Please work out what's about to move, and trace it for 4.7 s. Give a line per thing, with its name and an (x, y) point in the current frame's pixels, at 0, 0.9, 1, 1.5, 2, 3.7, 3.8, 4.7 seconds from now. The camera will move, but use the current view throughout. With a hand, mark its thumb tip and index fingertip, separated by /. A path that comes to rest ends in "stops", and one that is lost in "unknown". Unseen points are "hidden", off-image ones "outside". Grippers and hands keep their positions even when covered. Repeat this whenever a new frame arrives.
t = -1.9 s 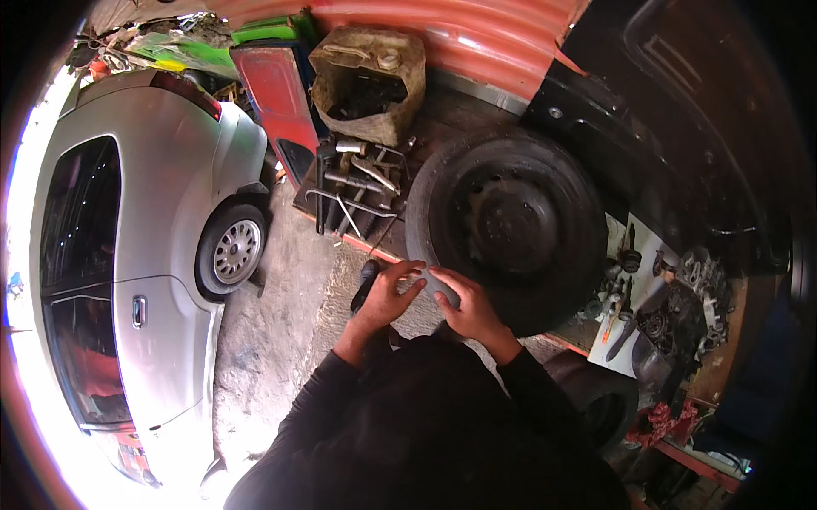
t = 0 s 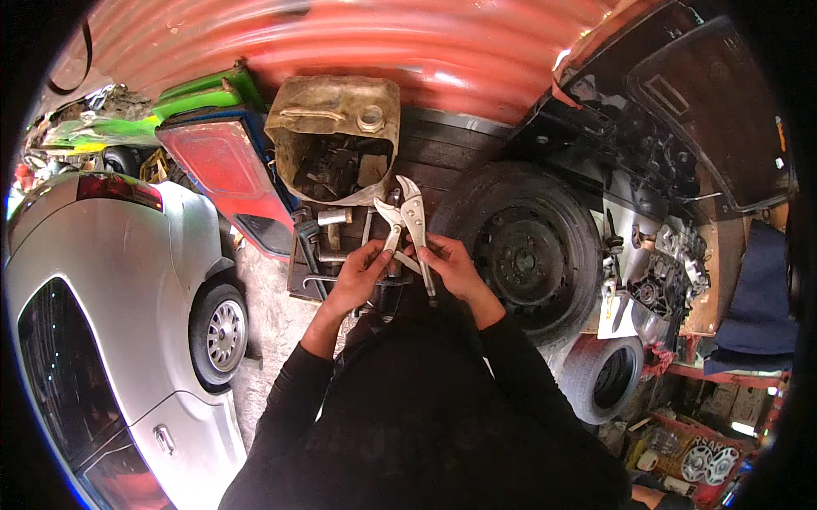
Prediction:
silver locking pliers: (406, 229) (375, 222) (363, 213) (333, 174) (316, 160) (321, 150) stops
small sledgehammer with dark handle: (356, 255) (356, 255) (356, 255) (356, 255) (356, 255) (392, 245) (392, 243) (375, 259)
left hand: (388, 255)/(396, 251) (362, 254)/(369, 255) (357, 250)/(364, 251) (292, 225)/(313, 216) (354, 298)/(349, 285) (378, 292)/(370, 261) (382, 292)/(372, 261) (358, 287)/(389, 288)
right hand: (417, 252)/(408, 239) (394, 250)/(388, 225) (388, 246)/(385, 222) (356, 185)/(358, 190) (328, 158)/(338, 160) (387, 265)/(381, 250) (387, 264)/(381, 250) (377, 267)/(385, 254)

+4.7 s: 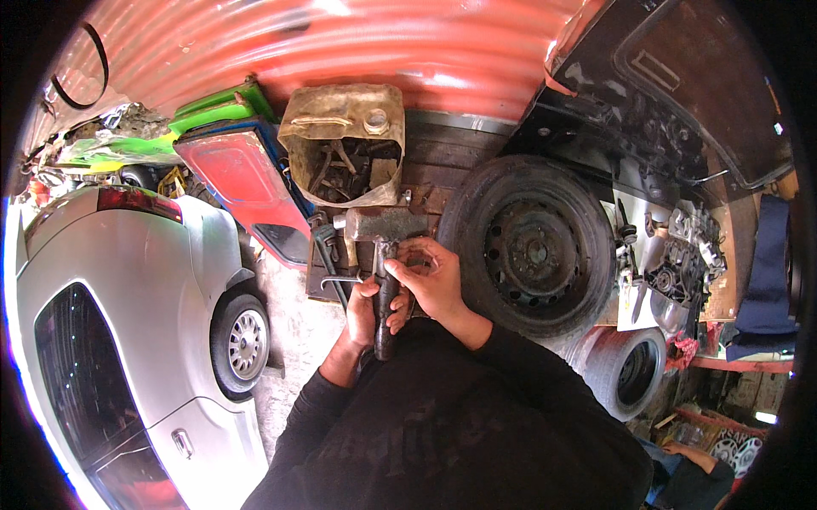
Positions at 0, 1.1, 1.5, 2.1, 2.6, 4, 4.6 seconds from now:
small sledgehammer with dark handle: (386, 255) (397, 245) (388, 250) (369, 167) hidden hidden hidden
L-shaped hex key: (375, 297) (375, 297) (375, 297) (375, 297) (375, 297) (365, 269) (380, 225)
left hand: (371, 283)/(400, 284) (390, 281)/(379, 256) (385, 282)/(373, 265) (376, 172)/(368, 173) (384, 179)/(374, 176) (366, 274)/(367, 265) (370, 223)/(378, 194)
right hand: (388, 263)/(395, 251) (393, 263)/(391, 260) (380, 262)/(379, 262) (376, 162)/(372, 164) (371, 164)/(370, 167) (373, 292)/(381, 287) (388, 274)/(389, 263)

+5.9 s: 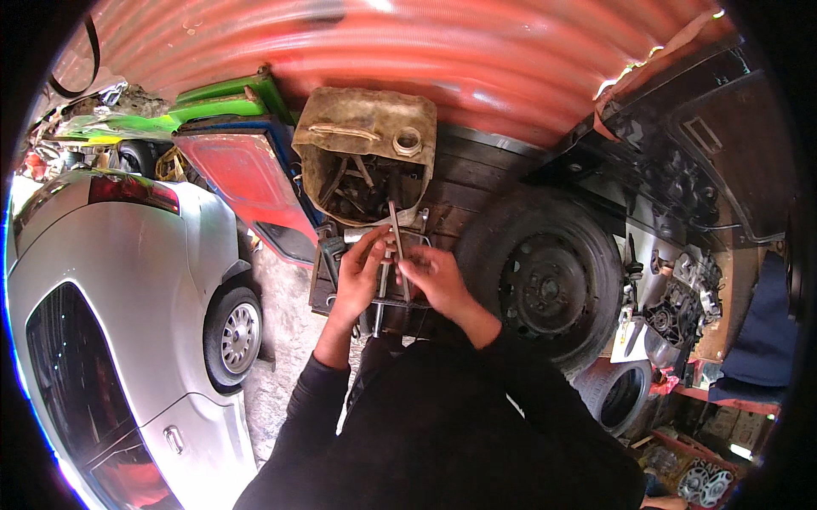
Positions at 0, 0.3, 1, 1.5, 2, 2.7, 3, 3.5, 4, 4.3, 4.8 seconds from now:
L-shaped hex key: (396, 233) (377, 172) hidden hidden hidden hidden hidden hidden hidden hidden hidden
rebar pry bar: (391, 302) (391, 302) (386, 297) (409, 267) (430, 279) (441, 291) (424, 297) (411, 300) (371, 215) (373, 186) (373, 184)
left hand: (385, 247)/(389, 230) (381, 297)/(376, 284) (377, 304)/(383, 295) (398, 280)/(404, 274) (407, 284)/(423, 272) (432, 283)/(421, 243) (402, 259)/(404, 224) (400, 287)/(406, 264) (385, 244)/(386, 259) (384, 200)/(377, 206) (380, 196)/(367, 195)
right hand: (399, 262)/(396, 262) (381, 188)/(391, 188) (382, 202)/(382, 196) (397, 300)/(404, 278) (413, 327)/(409, 314) (428, 332)/(407, 311) (423, 320)/(408, 295) (409, 303)/(407, 280) (369, 219)/(380, 228) (367, 174)/(382, 168) (366, 176)/(376, 162)

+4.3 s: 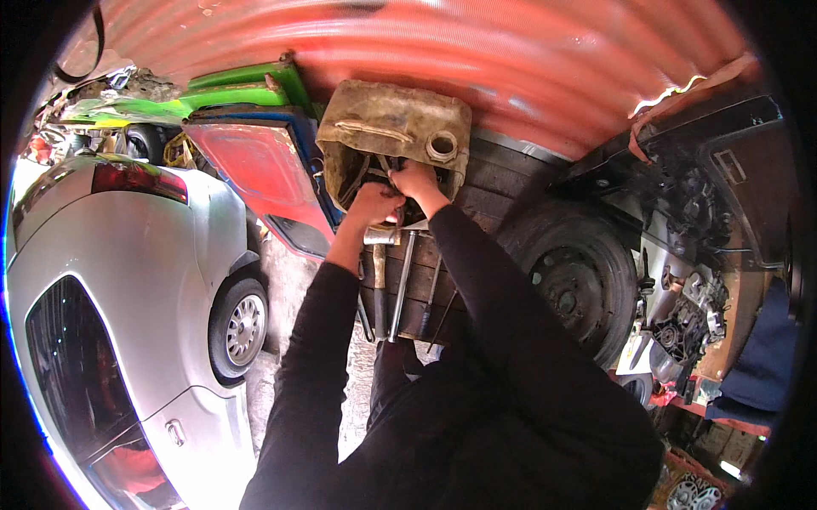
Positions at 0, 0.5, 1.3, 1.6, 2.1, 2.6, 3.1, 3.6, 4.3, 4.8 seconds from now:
Y-shaped socket wrench: hidden hidden (434, 245) (427, 268) (433, 294) (415, 285) (417, 283) (426, 259) (417, 171) hidden
left hand: (403, 202)/(395, 208) (399, 198)/(384, 195) (428, 246)/(423, 246) (416, 258)/(415, 256) (396, 318)/(396, 311) (375, 305)/(379, 296) (402, 303)/(405, 317) (415, 294)/(423, 298) (427, 172)/(421, 166) (423, 299)/(415, 293)
right hand: (386, 174)/(400, 168) (385, 177)/(395, 162) (443, 253)/(451, 239) (434, 274)/(439, 267) (441, 312)/(442, 299) (425, 308)/(423, 292) (418, 296)/(411, 289) (434, 268)/(431, 261) (421, 155)/(421, 151) (421, 238)/(416, 235)

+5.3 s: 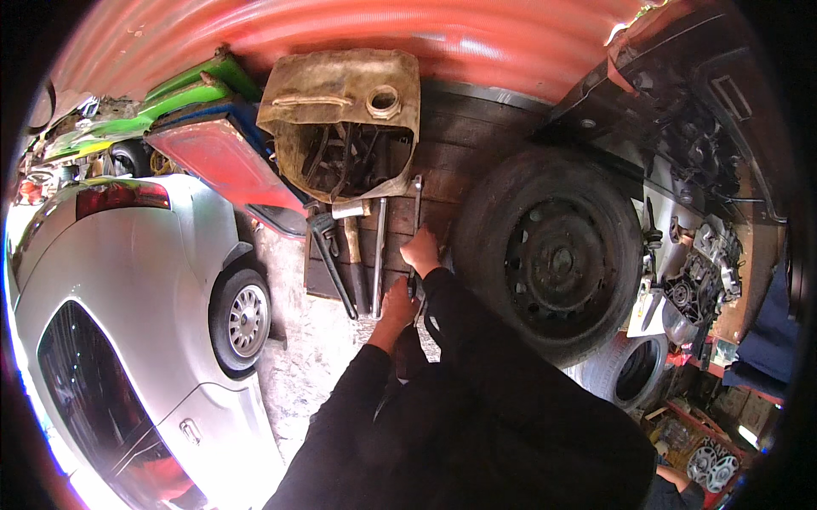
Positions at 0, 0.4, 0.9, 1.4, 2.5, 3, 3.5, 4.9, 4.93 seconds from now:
chrome breaker bar with black grip: (416, 236) (412, 286) (417, 324) (417, 286) (325, 162) (317, 164) (322, 170) stops
shiny metal pipe: (379, 256) (379, 256) (379, 256) (379, 256) (379, 256) (379, 256) (379, 256) (397, 304) (396, 299)
left hand: (415, 300)/(404, 283) (382, 343)/(387, 319) (362, 344)/(358, 320) (393, 347)/(382, 318) (338, 175)/(323, 175) (339, 185)/(321, 178) (355, 244)/(343, 239) (375, 314)/(400, 310) (369, 308)/(401, 311)
right hand: (405, 247)/(418, 232) (409, 285)/(402, 267) (428, 272)/(408, 238) (434, 227)/(417, 188) (330, 136)/(326, 135) (320, 141)/(315, 134) (398, 230)/(397, 228) (389, 309)/(392, 257) (389, 304)/(391, 251)

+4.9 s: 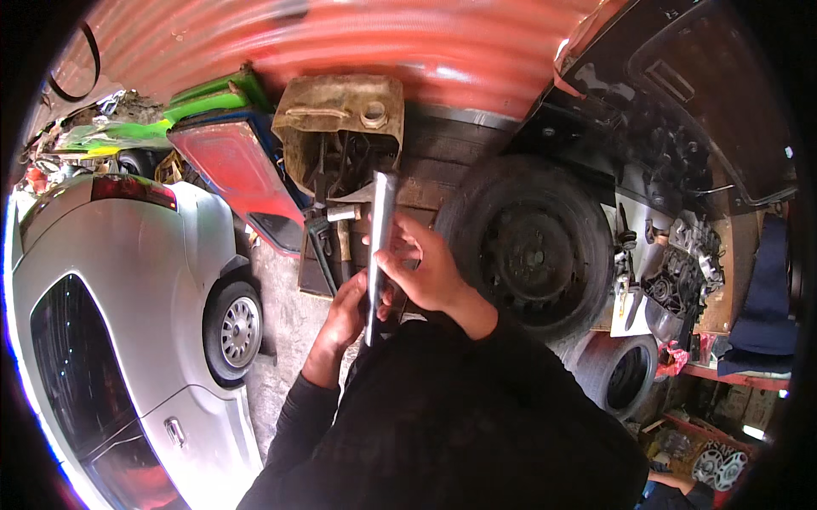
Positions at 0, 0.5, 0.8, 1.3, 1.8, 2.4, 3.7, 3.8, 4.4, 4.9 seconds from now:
shiny metal pipe: (379, 252) (390, 237) (393, 231) (368, 229) (364, 163) (353, 164) (318, 148) stops
wooden-handled mallet with black grip: (343, 236) (343, 236) (343, 236) (343, 236) (343, 236) (343, 236) (386, 249) (385, 238) (369, 216) (371, 237)
left hand: (357, 273)/(385, 281) (385, 268)/(400, 255) (402, 274)/(401, 246) (388, 269)/(371, 237) (375, 167)/(371, 161) (321, 200)/(318, 194) (382, 308)/(371, 284) (380, 302)/(368, 275) (330, 291)/(380, 283) (334, 293)/(384, 307)
right hand: (373, 257)/(377, 215) (410, 218)/(388, 191) (417, 214)/(392, 190) (370, 219)/(367, 219) (366, 151)/(376, 138) (357, 151)/(369, 138) (380, 267)/(377, 263) (378, 263)/(373, 252) (382, 214)/(356, 203) (368, 261)/(360, 230)

